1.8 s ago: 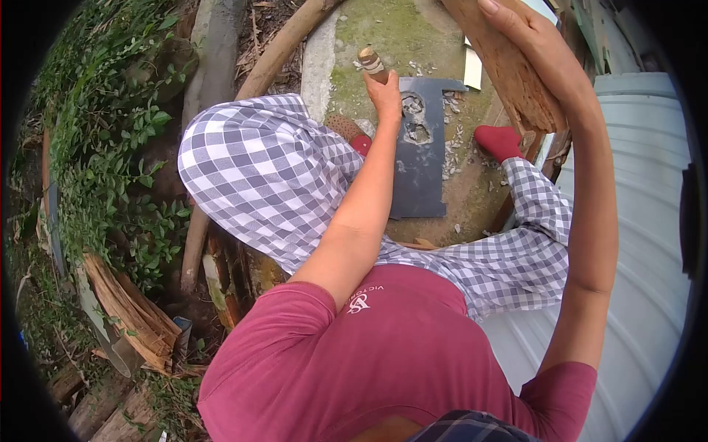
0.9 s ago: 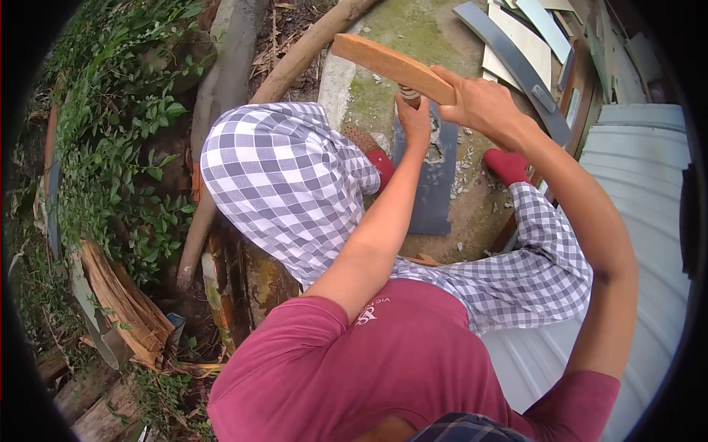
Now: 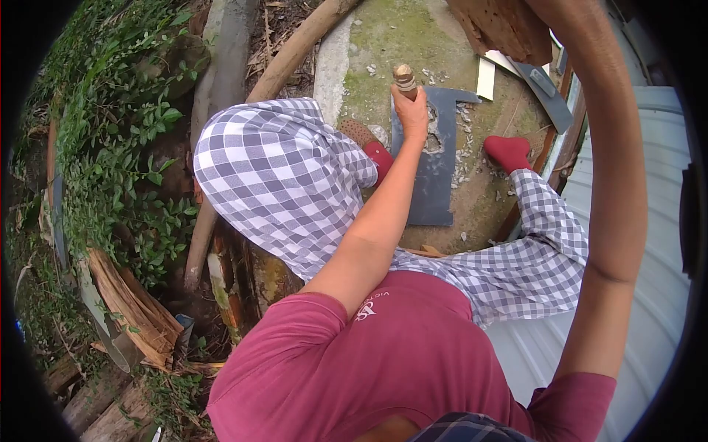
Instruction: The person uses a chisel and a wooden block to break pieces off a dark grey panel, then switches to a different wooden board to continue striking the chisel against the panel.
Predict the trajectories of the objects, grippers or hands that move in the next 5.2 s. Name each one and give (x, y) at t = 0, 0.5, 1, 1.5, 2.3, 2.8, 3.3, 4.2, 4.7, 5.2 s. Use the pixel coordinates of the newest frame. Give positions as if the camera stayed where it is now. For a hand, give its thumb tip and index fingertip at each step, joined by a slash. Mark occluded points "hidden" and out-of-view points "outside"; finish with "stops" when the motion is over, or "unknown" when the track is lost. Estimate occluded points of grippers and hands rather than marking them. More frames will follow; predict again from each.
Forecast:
wooden-handled chisel: (408, 90) (410, 91) (414, 90) (413, 92) (395, 90) (375, 104) (378, 103) (404, 98) (420, 93) (429, 101)
brown wooden block: (500, 24) (529, 51) (496, 57) (477, 63) (554, 125) (566, 169) (561, 170) (562, 164) (544, 160) (553, 105)
left hand: (420, 87)/(405, 84) (421, 89)/(406, 85) (426, 89)/(409, 83) (425, 93)/(408, 88) (405, 86)/(395, 80) (372, 91)/(361, 92) (374, 89)/(363, 90) (409, 88)/(382, 78) (437, 91)/(411, 80) (442, 99)/(421, 92)
right hand: outside outside (449, 4)/outside (465, 64)/(476, 35) (557, 140)/(554, 119) (569, 183)/(559, 173) (569, 180)/(551, 173) (566, 182)/(551, 171) (546, 180)/(541, 170) (562, 104)/(549, 67)

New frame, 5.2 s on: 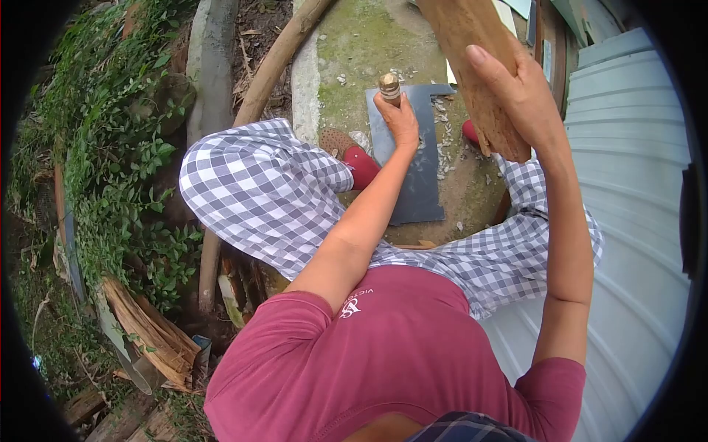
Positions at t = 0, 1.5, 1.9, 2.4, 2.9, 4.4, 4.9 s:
wooden-handled chisel: (392, 97) (404, 103) (403, 104) (383, 100) (351, 124) (373, 99) (387, 100)
brown wooden block: (476, 61) (469, 44) (436, 73) (460, 90) (491, 135) hidden (490, 98)
left hand: (404, 93)/(383, 90) (413, 101)/(396, 96) (417, 101)/(400, 95) (397, 95)/(378, 91) (344, 110)/(338, 115) (383, 86)/(369, 87) (399, 93)/(380, 93)
right hand: (471, 53)/(470, 27) (456, 49)/(470, 6) (446, 105)/(455, 64) (469, 105)/(465, 86) (499, 148)/(489, 141) unknown

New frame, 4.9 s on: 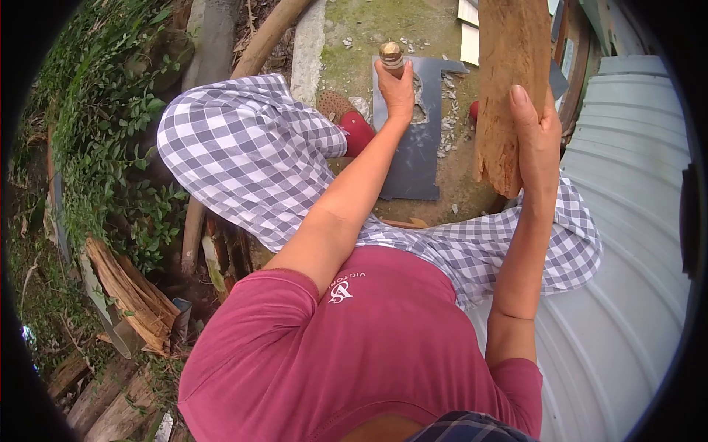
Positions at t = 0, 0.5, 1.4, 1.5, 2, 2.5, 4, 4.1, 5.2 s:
wooden-handled chisel: (394, 67) (407, 74) (399, 71) (372, 65) (447, 71) (465, 105) (451, 94) (451, 93) (445, 92)
brown wooden block: (511, 77) (483, 38) (443, 79) (480, 79) (547, 132) (552, 142) (582, 124) (530, 125) (495, 125)
left hand: (407, 62)/(387, 59) (419, 71)/(403, 67) (414, 67)/(397, 63) (390, 58)/(372, 58) (459, 76)/(448, 60) (475, 114)/(480, 99) (463, 92)/(466, 87) (464, 93)/(466, 89) (459, 91)/(461, 85)
right hand: (513, 82)/(507, 71) (468, 31)/outside (456, 122)/(469, 83) (486, 115)/(497, 91) (548, 151)/(535, 138) (560, 155)/(545, 141) (592, 135)/(570, 120) (541, 127)/(528, 123) (521, 123)/(494, 120)

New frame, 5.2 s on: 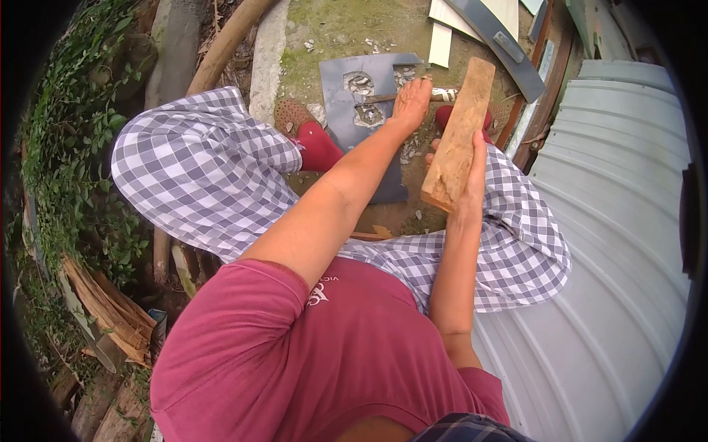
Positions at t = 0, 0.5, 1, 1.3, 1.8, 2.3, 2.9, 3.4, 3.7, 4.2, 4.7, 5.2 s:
wooden-handled chisel: (409, 96) (407, 95) (407, 95) (410, 96) (409, 98) (411, 92) (338, 57) (298, 69) (305, 67) (322, 66) (331, 59) (354, 73)
brown wooden block: (460, 135) (459, 130) (465, 129) (545, 170) (523, 152) (519, 160) (514, 159) (507, 153) (505, 154) (502, 154) (497, 150) (501, 161)
left hand: (425, 95)/(427, 89) (422, 96)/(425, 86) (418, 92)/(423, 81) (425, 98)/(426, 83) (434, 105)/(426, 89) (438, 97)/(433, 84) (352, 52)/(342, 48) (299, 50)/(292, 53) (308, 54)/(295, 55) (332, 51)/(315, 50) (347, 47)/(324, 46) (367, 78)/(352, 64)
right hand: (488, 134)/(460, 128) (482, 132)/(454, 128) (487, 130)/(460, 126) (561, 188)/(534, 170) (543, 163)/(512, 151) (540, 171)/(509, 159) (533, 170)/(507, 158) (527, 161)/(502, 151) (526, 161)/(500, 152) (522, 158)/(497, 150) (518, 155)/(494, 148) (530, 167)/(495, 151)

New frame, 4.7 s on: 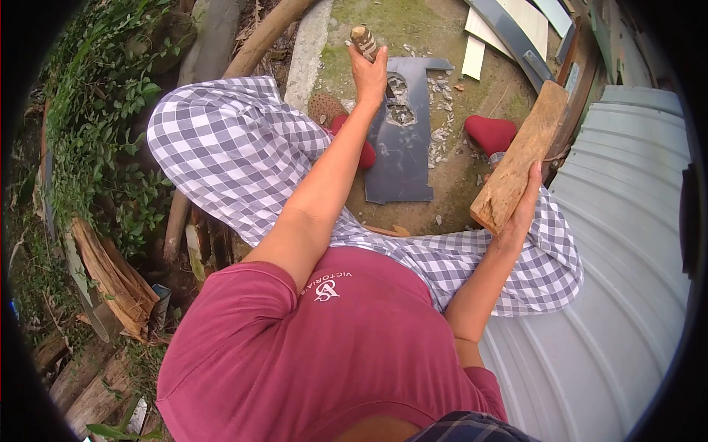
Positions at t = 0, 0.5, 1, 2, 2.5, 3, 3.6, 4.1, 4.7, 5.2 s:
wooden-handled chisel: (371, 56) (390, 73) (375, 72) (355, 62) (364, 61) (369, 71) (376, 73) (386, 74) (390, 75) (384, 79)
brown wooden block: (521, 158) (525, 166) (524, 168) (412, 24) (424, 33) outside outside outside outside (443, 77)
left hand: (387, 47)/(364, 44) (403, 79)/(389, 64) (389, 72)/(377, 62) (367, 59)/(354, 55) (374, 59)/(361, 54) (378, 62)/(364, 65) (383, 65)/(370, 65) (392, 69)/(380, 67) stops
right hand: (540, 163)/(518, 156) (551, 173)/(519, 156) (551, 177)/(519, 156) (391, 4)/(422, 13) (412, 23)/(441, 31) outside (311, 17)/outside outside (384, 8)/outside (442, 98)/(454, 92)

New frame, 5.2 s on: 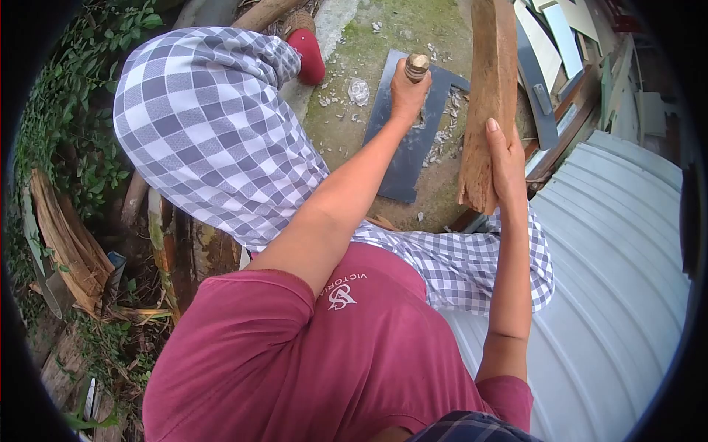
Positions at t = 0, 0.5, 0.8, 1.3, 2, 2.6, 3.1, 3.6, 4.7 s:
wooden-handled chisel: (415, 75) (382, 67) (363, 68) (403, 55) (411, 58) (435, 68) (431, 78) (422, 81) (368, 81)
brown wooden block: (489, 99) (433, 155) (431, 154) (430, 153) (431, 153) (430, 152) (486, 112) (472, 109) (447, 149)
left hand: (429, 71)/(417, 64) (396, 57)/(390, 58) (364, 56)/(356, 55) (414, 48)/(401, 41) (431, 56)/(414, 48) (451, 73)/(434, 57) (441, 79)/(427, 72) (435, 87)/(422, 81) (371, 65)/(360, 68)
right hand: (489, 121)/(489, 114) (425, 165)/(442, 159) (420, 165)/(440, 159) (420, 164)/(440, 156) (419, 164)/(440, 155) (419, 163)/(441, 155) (479, 131)/(485, 119) (484, 128)/(475, 115) (451, 152)/(445, 149)

